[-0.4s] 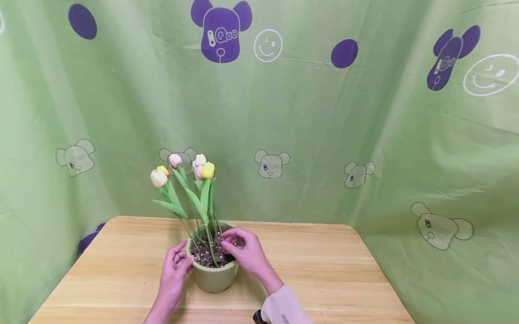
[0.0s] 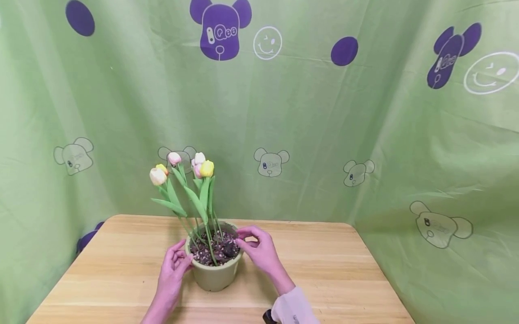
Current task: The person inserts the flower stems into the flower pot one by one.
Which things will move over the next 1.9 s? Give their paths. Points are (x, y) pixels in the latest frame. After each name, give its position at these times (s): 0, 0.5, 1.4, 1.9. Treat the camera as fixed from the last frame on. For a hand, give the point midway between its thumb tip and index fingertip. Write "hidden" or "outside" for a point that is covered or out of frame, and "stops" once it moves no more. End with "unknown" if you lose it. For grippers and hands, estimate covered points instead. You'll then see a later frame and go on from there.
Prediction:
left hand: (203, 245) (203, 245) (194, 244) (151, 235)
right hand: (249, 235) (254, 242) (271, 242) (322, 239)

